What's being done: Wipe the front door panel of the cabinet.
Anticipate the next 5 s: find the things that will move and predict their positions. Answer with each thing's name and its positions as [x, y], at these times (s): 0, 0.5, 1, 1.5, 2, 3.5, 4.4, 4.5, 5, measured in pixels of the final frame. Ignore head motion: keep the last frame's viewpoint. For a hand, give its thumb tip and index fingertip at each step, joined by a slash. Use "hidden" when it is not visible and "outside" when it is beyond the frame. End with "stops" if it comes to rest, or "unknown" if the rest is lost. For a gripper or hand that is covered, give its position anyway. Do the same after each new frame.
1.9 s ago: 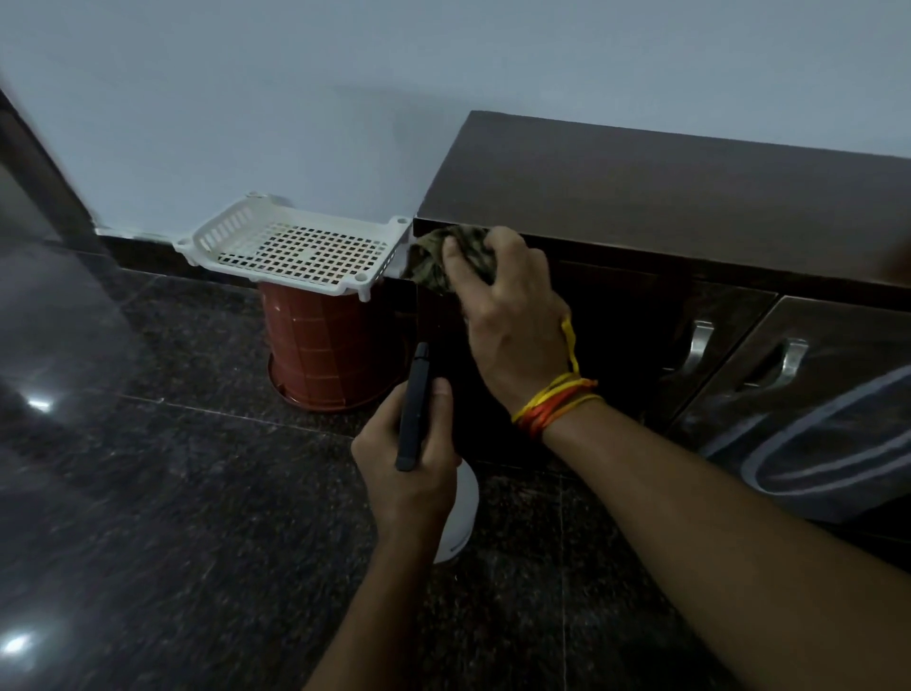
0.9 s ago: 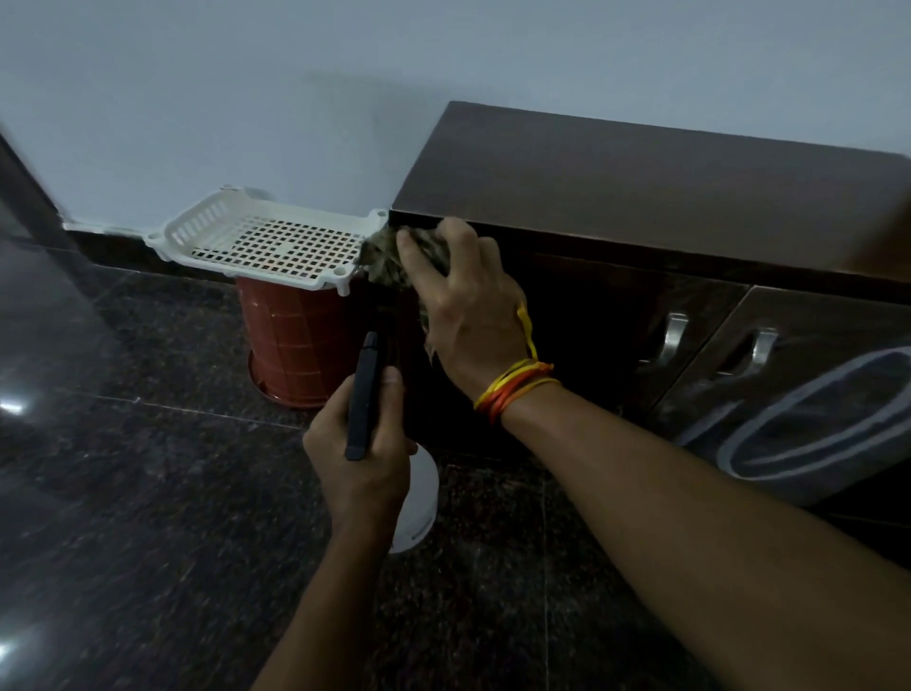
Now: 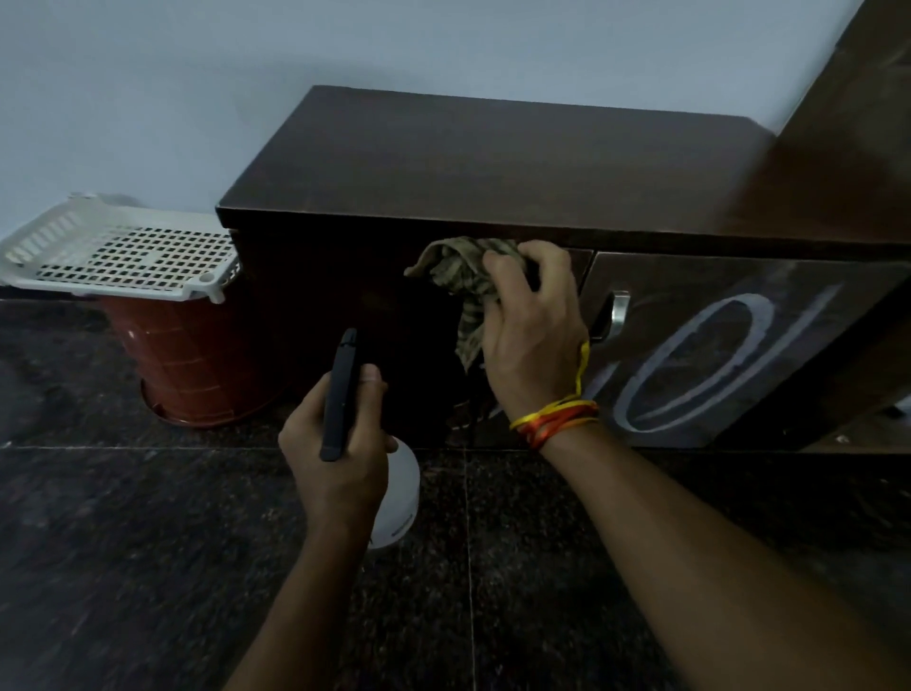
green checked cloth: [464, 282] [509, 282] [514, 271] [533, 297] [535, 306] [516, 375] [506, 394] [505, 403] [499, 420]
white spray bottle with black nozzle: [367, 447] [400, 449] [430, 443] [459, 455] [448, 470] [449, 462] [435, 469] stops
left hand: [367, 366]/[383, 387] [406, 371]/[414, 382] [440, 368]/[451, 393] [464, 364]/[480, 386] [460, 376]/[472, 403] [454, 387]/[468, 404] [441, 398]/[449, 418] [441, 399]/[450, 415] [438, 402]/[445, 406]
right hand: [502, 289]/[492, 262] [542, 290]/[541, 240] [544, 276]/[555, 225] [552, 299]/[563, 268] [556, 313]/[566, 289] [532, 376]/[545, 362] [518, 397]/[545, 381] [518, 405]/[544, 388] [506, 425]/[523, 416]

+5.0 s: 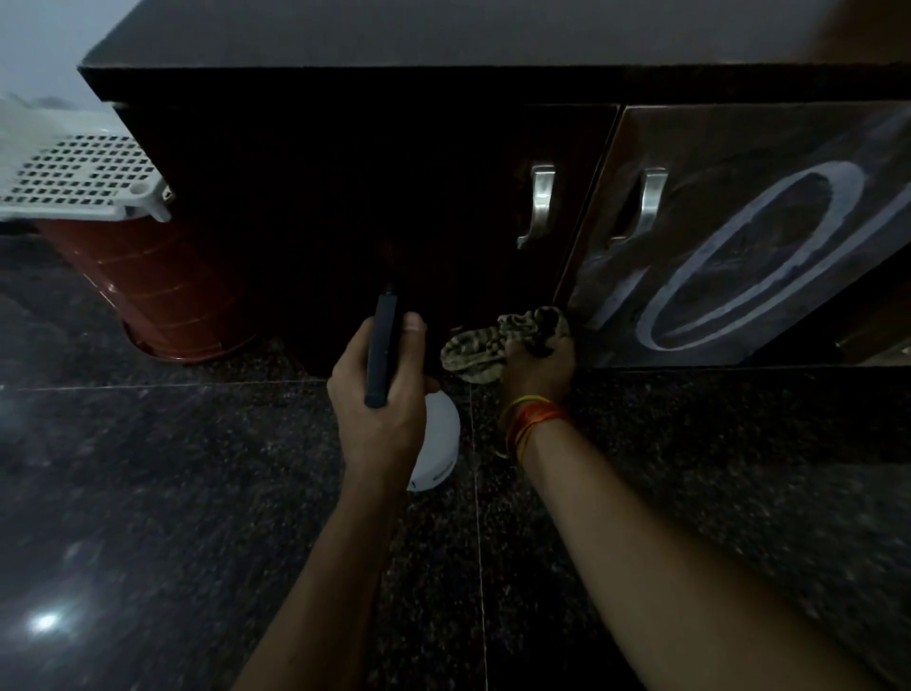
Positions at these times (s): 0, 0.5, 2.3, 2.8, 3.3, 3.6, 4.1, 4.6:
green checked cloth: [498, 342] [488, 357] [446, 343] [449, 367] [493, 350] [508, 310] [551, 244] [612, 140]
white spray bottle with black nozzle: [407, 399] [387, 393] [351, 401] [359, 394] [367, 387] [391, 379] [429, 367] [500, 356]
left hand: [412, 324]/[424, 328] [396, 329]/[398, 321] [357, 333]/[369, 331] unknown
right hand: [507, 346]/[526, 336] [501, 354]/[529, 343] [466, 336]/[473, 336] [474, 375]/[477, 375] [517, 353]/[526, 349] [530, 302]/[545, 298] [579, 232]/[601, 216] [623, 131]/[640, 118]

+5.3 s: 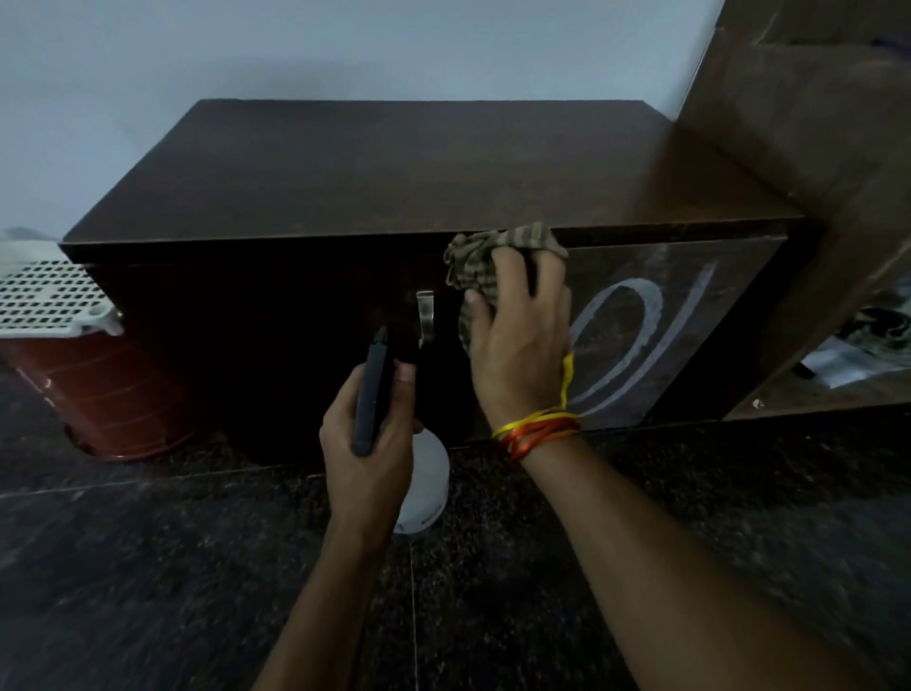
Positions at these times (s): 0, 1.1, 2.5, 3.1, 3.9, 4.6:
green checked cloth: [491, 259] [519, 300] [509, 317] [507, 334] [502, 387] [491, 378]
white spray bottle with black nozzle: [394, 439] [434, 431] [414, 432] [410, 433] [399, 436] [409, 438]
left hand: [404, 377]/[411, 372] [446, 366]/[448, 352] [422, 368]/[425, 355] [423, 370]/[431, 364] [409, 372]/[415, 363] [421, 379]/[427, 375]
right hand: [474, 292]/[492, 256] [517, 317]/[529, 292] [486, 323]/[522, 320] [484, 335]/[522, 331] [498, 396]/[516, 374] [490, 378]/[515, 366]

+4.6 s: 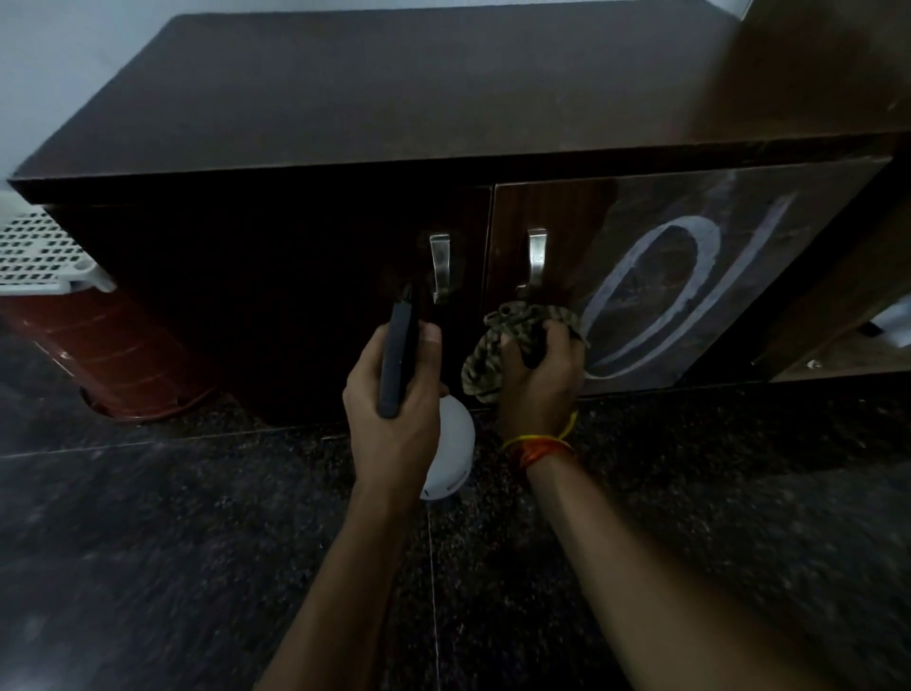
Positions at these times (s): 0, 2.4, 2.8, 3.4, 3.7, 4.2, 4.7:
green checked cloth: [512, 336] hidden [511, 401] [522, 393] [553, 341] [578, 291] [591, 249]
white spray bottle with black nozzle: [420, 403] hidden [415, 400] [440, 395] [467, 388] [487, 385] [497, 368]

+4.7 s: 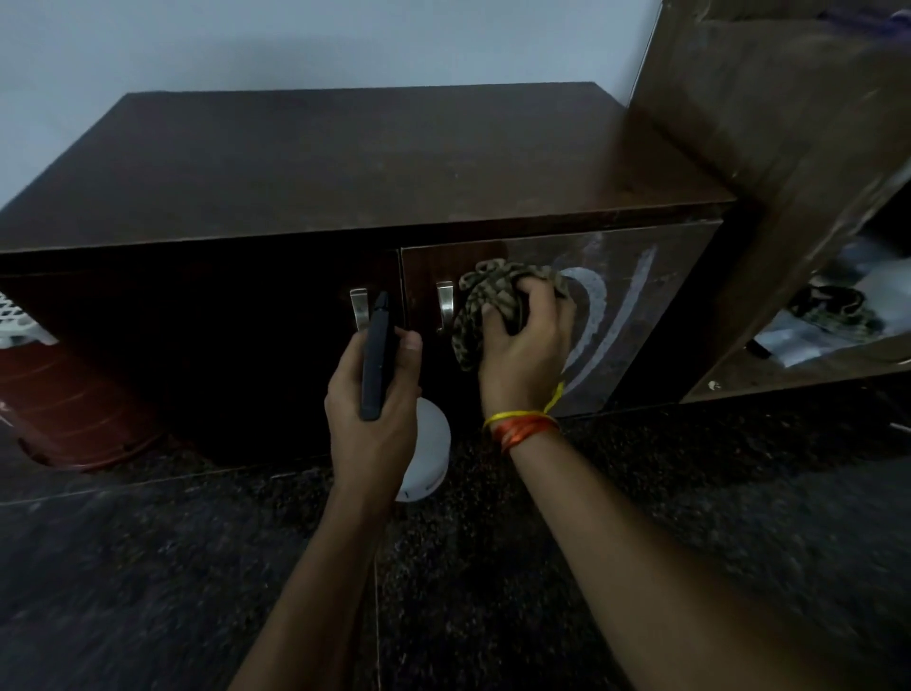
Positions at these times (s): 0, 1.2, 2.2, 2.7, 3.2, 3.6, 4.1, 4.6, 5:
green checked cloth: [492, 296] [529, 258] [540, 307] [534, 295] [532, 307] [529, 311] [530, 339] [527, 373] [522, 407]
white spray bottle with black nozzle: [399, 405] [424, 400] [450, 416] [448, 424] [455, 417] [454, 417] [454, 417] [446, 423] [449, 424]
left hand: [414, 338]/[416, 341] [440, 326]/[445, 330] [473, 343]/[474, 337] [470, 355]/[470, 351] [477, 351]/[477, 348] [473, 357]/[471, 354] [472, 358]/[473, 358] [460, 367]/[460, 373] [463, 371]/[464, 374]
right hand: [492, 305]/[516, 282] [526, 272]/[535, 260] [542, 324]/[539, 315] [532, 309]/[534, 303] [523, 325]/[527, 316] [524, 330]/[526, 319] [525, 354]/[528, 346] [524, 390]/[527, 382] [518, 421]/[524, 410]

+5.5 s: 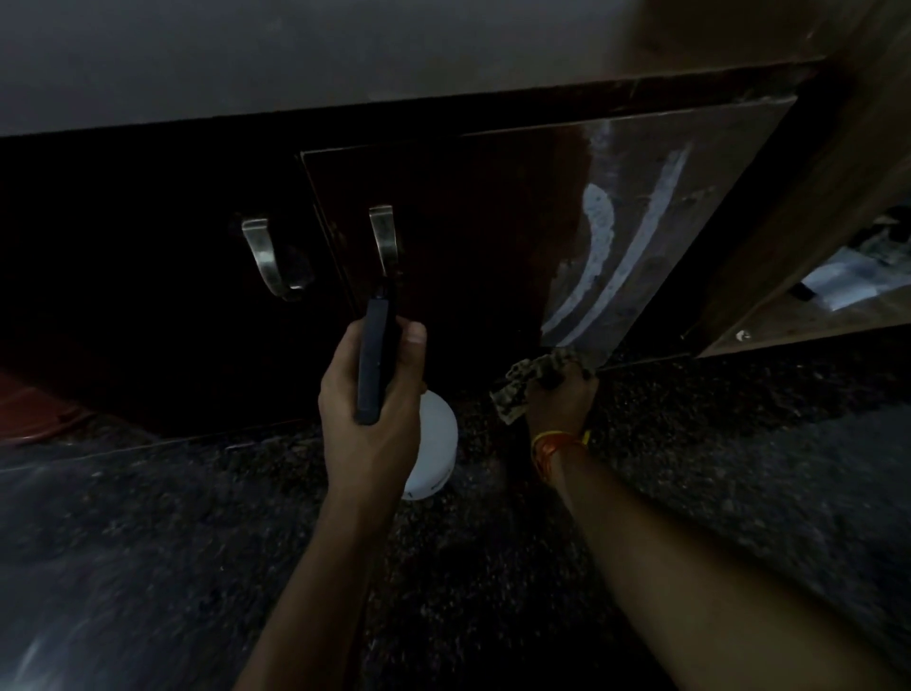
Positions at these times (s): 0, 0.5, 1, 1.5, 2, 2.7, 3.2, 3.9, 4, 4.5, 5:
green checked cloth: [532, 376] [557, 374] [570, 369] [586, 365] [637, 288] [641, 289] [666, 244] [718, 154] [724, 146] [628, 160] [599, 144]
white spray bottle with black nozzle: [401, 403] [414, 399] [427, 394] [445, 401] [488, 397] [512, 400] [515, 393] [513, 391] [508, 390] [487, 396] [457, 391]
left hand: [420, 335]/[422, 335] [431, 329]/[432, 333] [445, 323]/[449, 335] [465, 328]/[467, 342] [516, 313]/[512, 313] [545, 319]/[549, 312] [547, 309]/[551, 306] [548, 305]/[550, 304] [542, 305]/[545, 301] [520, 313]/[516, 309] [485, 311]/[476, 291]
right hand: [544, 386]/[552, 372] [563, 383]/[570, 370] [578, 375]/[590, 361] [591, 372]/[607, 356] [639, 301]/[653, 276] [654, 299]/[658, 274] [674, 266]/[670, 244] [727, 186]/[742, 129] [731, 177]/[750, 112] [623, 212]/[612, 157] [598, 205]/[574, 144]

